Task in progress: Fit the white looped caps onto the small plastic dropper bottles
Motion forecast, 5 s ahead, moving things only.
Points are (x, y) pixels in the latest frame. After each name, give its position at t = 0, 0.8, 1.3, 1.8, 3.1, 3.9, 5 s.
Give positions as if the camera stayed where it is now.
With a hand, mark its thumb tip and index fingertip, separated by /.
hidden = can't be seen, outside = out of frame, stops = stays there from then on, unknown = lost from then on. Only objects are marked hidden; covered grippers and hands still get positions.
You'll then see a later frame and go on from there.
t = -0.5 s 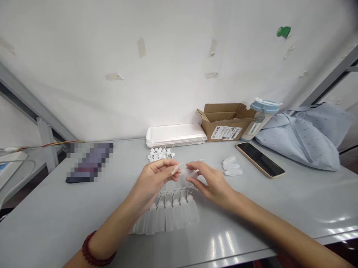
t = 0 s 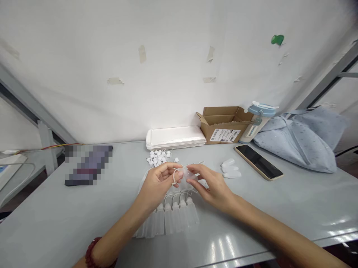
translucent dropper bottle: (190, 176) (188, 178) (191, 179) (208, 217) (202, 217) (201, 218) (201, 215)
white looped cap: (178, 175) (183, 172) (188, 167) hidden hidden hidden (197, 202)
left hand: (184, 171)/(184, 169) (184, 174)/(185, 177) (187, 184)/(192, 169) (211, 233)/(211, 210) (200, 227)/(202, 210) (202, 232)/(203, 212) (165, 153)/(166, 158)
right hand: (190, 180)/(187, 169) (188, 182)/(183, 171) (193, 172)/(184, 169) (209, 207)/(220, 217) (206, 214)/(216, 218) (205, 212)/(218, 217) (236, 155)/(230, 155)

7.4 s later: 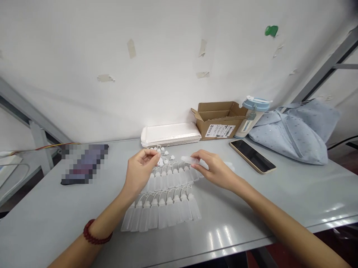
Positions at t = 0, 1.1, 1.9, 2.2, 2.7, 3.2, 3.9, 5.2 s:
translucent dropper bottle: (190, 160) (182, 173) (184, 173) (185, 174) (184, 177) (185, 172) (200, 198) (202, 204)
white looped cap: (158, 153) (174, 170) (180, 164) (180, 166) (179, 171) (181, 164) (197, 183) (197, 192)
left hand: (159, 153)/(158, 155) (170, 172)/(175, 172) (175, 175)/(182, 167) (173, 177)/(182, 173) (178, 174)/(181, 173) (177, 178)/(182, 163) (201, 205)/(204, 185) (156, 150)/(158, 151)
right hand: (193, 163)/(191, 161) (184, 180)/(181, 172) (187, 182)/(181, 159) (187, 182)/(180, 163) (185, 186)/(177, 168) (188, 177)/(183, 165) (211, 184)/(204, 193) (219, 161)/(221, 160)

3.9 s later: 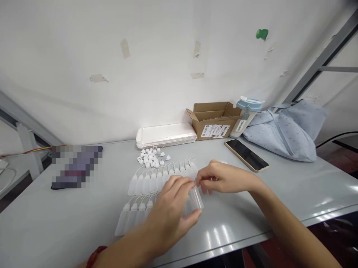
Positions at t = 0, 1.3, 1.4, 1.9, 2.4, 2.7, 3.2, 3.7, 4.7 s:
white looped cap: (192, 184) (193, 193) stops
translucent dropper bottle: (217, 162) (217, 162) (217, 162) (218, 163) (217, 164) (216, 164) (210, 164) (181, 175) (181, 178)
white looped cap: hidden hidden hidden hidden (152, 145) (149, 153) (160, 163) (174, 173) (176, 173)
left hand: (196, 205)/(199, 185) (151, 152)/(154, 152) (146, 144)/(149, 147) (153, 144)/(154, 147) (152, 144)/(154, 146) (151, 154)/(150, 156) (162, 162)/(157, 158) (174, 172)/(175, 170) (176, 175)/(179, 174)
right hand: (206, 184)/(200, 193) (215, 161)/(217, 160) (217, 164)/(218, 159) (222, 169)/(218, 163) (221, 170)/(218, 163) (226, 172)/(224, 169) (214, 169)/(213, 167) (183, 181)/(179, 174) (180, 186)/(175, 167)

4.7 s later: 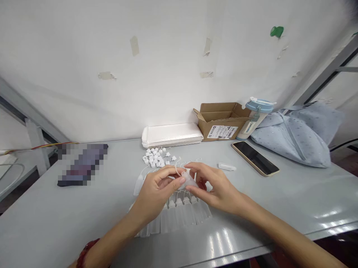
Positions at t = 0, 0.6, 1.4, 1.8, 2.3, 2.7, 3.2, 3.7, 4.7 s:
translucent dropper bottle: (190, 181) (194, 172) (216, 206) stops
white looped cap: (183, 175) (190, 164) hidden hidden (207, 194) stops
translucent dropper bottle: (227, 167) (227, 167) (227, 167) (227, 167) (227, 167) (228, 166) (225, 155) (211, 161) (192, 179)
white looped cap: hidden hidden hidden hidden hidden hidden (164, 151) (159, 154) (185, 176)
left hand: (185, 178)/(188, 176) (185, 181)/(191, 166) (215, 216)/(220, 203) (212, 217)/(215, 207) (174, 171)/(174, 170) (158, 148)/(159, 148) (161, 149)/(162, 154) (162, 154)/(161, 156) (184, 176)/(190, 179)
right hand: (189, 189)/(184, 169) (191, 177)/(191, 169) (224, 207)/(223, 204) (219, 206)/(224, 210) (229, 166)/(232, 167) (231, 170)/(228, 166) (219, 157)/(219, 156) (205, 161)/(206, 160) (188, 183)/(191, 175)

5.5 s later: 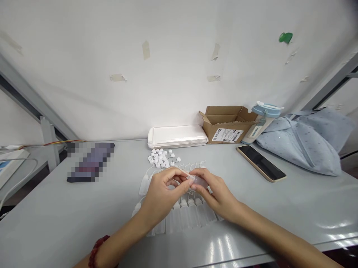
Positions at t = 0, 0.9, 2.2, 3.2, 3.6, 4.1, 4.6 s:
translucent dropper bottle: (199, 182) (213, 162) (201, 185) (200, 181) (196, 180) (198, 184) (200, 180)
white looped cap: (190, 178) (204, 157) (192, 184) (188, 182) (188, 182) (189, 183) (190, 180)
small white cap tip: hidden (175, 158) (188, 184) (184, 182) (185, 183) hidden hidden
left hand: (192, 181)/(191, 182) (177, 159)/(176, 162) (193, 183)/(190, 194) (193, 184)/(192, 191) (192, 186)/(190, 188) (191, 179)/(188, 201) (192, 178)/(191, 194)
right hand: (193, 184)/(189, 177) (204, 160)/(203, 159) (196, 187)/(193, 183) (198, 183)/(194, 178) (198, 175)/(195, 183) (198, 186)/(192, 183) (198, 178)/(194, 179)

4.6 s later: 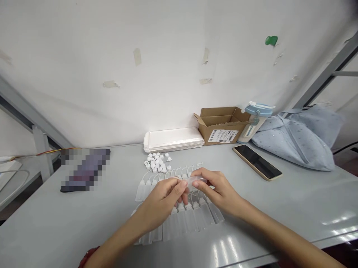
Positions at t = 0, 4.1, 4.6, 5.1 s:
translucent dropper bottle: (195, 183) (206, 152) stops
white looped cap: (186, 183) (200, 150) stops
right hand: (193, 181)/(190, 182) (203, 161)/(200, 158) (202, 164)/(201, 163) (203, 173)/(208, 176)

